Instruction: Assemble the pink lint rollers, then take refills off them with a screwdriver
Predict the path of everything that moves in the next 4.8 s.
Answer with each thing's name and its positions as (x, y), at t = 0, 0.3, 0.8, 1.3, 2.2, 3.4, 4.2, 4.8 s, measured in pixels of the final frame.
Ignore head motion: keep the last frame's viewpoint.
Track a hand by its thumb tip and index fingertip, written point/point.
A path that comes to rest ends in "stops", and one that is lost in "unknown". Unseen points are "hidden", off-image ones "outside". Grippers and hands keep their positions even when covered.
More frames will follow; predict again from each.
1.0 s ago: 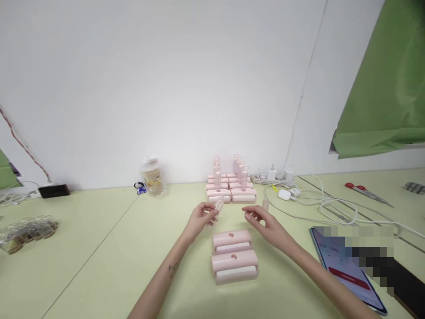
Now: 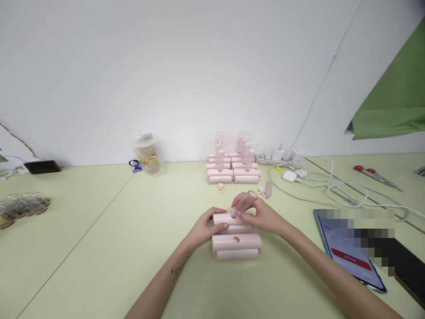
translucent pink handle: (245, 203) (240, 203) (243, 202) (237, 204) stops
pink heart-loop cap: (220, 188) (220, 188) (220, 188) (220, 188) (220, 188) (235, 184) stops
left hand: (228, 224)/(227, 213) (229, 225)/(229, 214) (228, 225)/(228, 215) (229, 225)/(229, 216) (228, 225)/(228, 215) (216, 178)/(239, 186) (229, 182)/(238, 197) (223, 184)/(237, 198)
right hand: (237, 213)/(236, 211) (239, 215)/(236, 215) (240, 216)/(231, 216) (246, 214)/(225, 222) (231, 208)/(227, 200) (232, 185)/(229, 192) (229, 189)/(230, 198) (226, 188)/(221, 192)

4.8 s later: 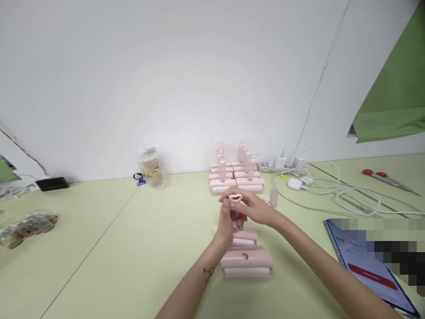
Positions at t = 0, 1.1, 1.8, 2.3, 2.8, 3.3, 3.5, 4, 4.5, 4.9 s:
pink lint roller head: (242, 238) (240, 238) (238, 239) (224, 196) stops
pink lint roller head: (246, 263) (246, 263) (246, 263) (246, 263) (252, 274) (251, 265) stops
translucent pink handle: (236, 217) (236, 216) (237, 216) (224, 181) stops
translucent pink handle: (274, 198) (274, 198) (274, 198) (274, 198) (274, 199) (278, 204) (264, 234) (255, 242) (249, 244) (262, 248)
pink heart-loop cap: (235, 198) (235, 199) (237, 199) (223, 167) stops
left hand: (225, 196)/(240, 210) (238, 196)/(236, 205) (235, 231)/(233, 212) (219, 199)/(215, 191) (233, 268)/(235, 230) (249, 282)/(237, 250) stops
right hand: (228, 201)/(223, 204) (232, 200)/(224, 212) (250, 237)/(244, 221) (232, 197)/(230, 189) (266, 196)/(265, 191) (273, 197)/(270, 195) (265, 220)/(262, 220) (255, 238)/(252, 236) (258, 251)/(250, 251) (274, 257)/(272, 263)

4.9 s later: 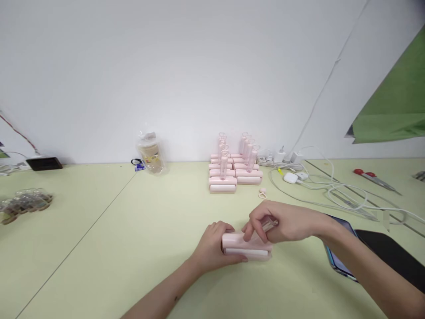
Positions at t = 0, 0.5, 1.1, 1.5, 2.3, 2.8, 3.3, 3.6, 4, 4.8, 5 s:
pink lint roller head: (246, 246) (246, 246) (246, 246) (246, 247) (246, 246) (245, 247) (247, 246) (255, 252) (251, 252) (248, 251) (251, 254)
translucent pink handle: (263, 228) (256, 223) (252, 225) (252, 227) (254, 227) (249, 227) (255, 228) (258, 227) (265, 233) (255, 233) (253, 233)
left hand: (243, 262)/(233, 234) (243, 260)/(234, 235) (244, 261)/(233, 234) (243, 261)/(234, 234) (244, 260)/(234, 235) (245, 261)/(233, 235) (245, 263)/(232, 238) (260, 249)/(252, 226) (247, 246)/(245, 239) (248, 260)/(241, 242) (249, 257)/(238, 212)
right hand: (271, 238)/(269, 243) (269, 229)/(268, 242) (249, 231)/(257, 223) (252, 232)/(258, 228) (261, 232)/(257, 236) (243, 229)/(252, 233) (245, 218)/(256, 223) (244, 215)/(250, 215) (252, 232)/(256, 225) (257, 201)/(240, 207) (258, 185)/(257, 184)

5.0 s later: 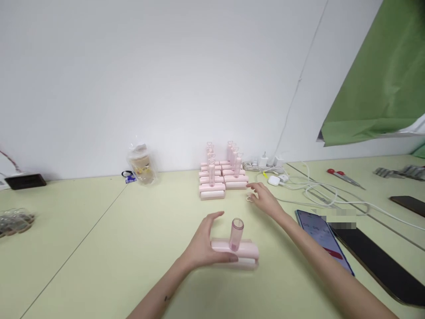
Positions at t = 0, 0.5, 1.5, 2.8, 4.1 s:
pink lint roller head: (235, 253) (236, 258) (240, 258) (237, 254) (236, 192)
translucent pink handle: (236, 234) (238, 234) (240, 232) (241, 233) (236, 177)
pink heart-loop cap: (249, 195) (248, 194) (242, 215) (241, 216) (238, 164)
left hand: (236, 258)/(225, 216) (248, 239)/(253, 238) (248, 243)/(247, 228) (244, 215)/(245, 229) (191, 188)/(188, 184)
right hand: (244, 190)/(243, 189) (246, 195)/(239, 195) (235, 219)/(230, 228) (238, 220)/(224, 217) (250, 174)/(251, 171)

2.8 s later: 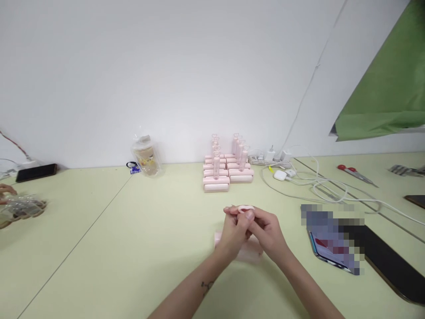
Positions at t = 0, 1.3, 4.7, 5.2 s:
pink lint roller head: (216, 184) (216, 184) hidden (205, 251)
pink lint roller head: (239, 246) (240, 185) hidden (254, 249)
translucent pink handle: (216, 168) (216, 168) hidden (204, 230)
translucent pink handle: (244, 226) (241, 171) hidden (257, 228)
pink heart-loop cap: (216, 155) (216, 155) hidden (203, 211)
pink heart-loop cap: (246, 210) (243, 158) hidden (262, 210)
pink lint roller with handle: (216, 174) (216, 174) hidden (206, 228)
pink lint roller with handle: (214, 167) (214, 167) hidden (203, 188)
pink lint roller with handle: (215, 161) (215, 161) hidden (201, 179)
pink lint roller with handle: (214, 157) (214, 157) hidden (201, 171)
pink lint roller with handle: (241, 175) (241, 175) hidden (246, 225)
pink lint roller with handle: (239, 167) (239, 167) hidden (232, 187)
pink lint roller with handle: (237, 160) (237, 160) hidden (229, 177)
pink lint roller with handle: (235, 156) (235, 156) hidden (239, 175)
left hand: (249, 209)/(249, 223) (194, 180)/(191, 176) unknown
right hand: (243, 213)/(228, 210) (255, 168)/(257, 165) unknown

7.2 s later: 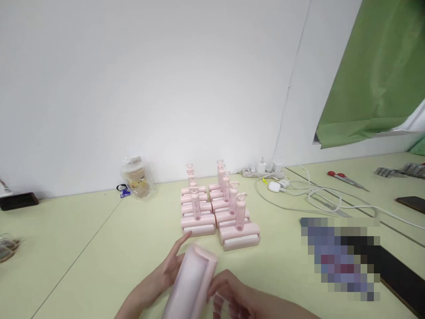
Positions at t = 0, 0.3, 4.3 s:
pink lint roller head: (190, 285) (207, 277) (213, 308)
translucent pink handle: (220, 303) (233, 284) (238, 313)
pink heart-loop cap: (240, 276) (248, 291) hidden
translucent roller cover: (182, 284) (168, 261) (166, 252)
left hand: (172, 291)/(193, 237) (162, 235)/(176, 228) (227, 287)/(225, 273)
right hand: outside/(217, 304) (244, 315)/(226, 277) (253, 316)/(237, 301)

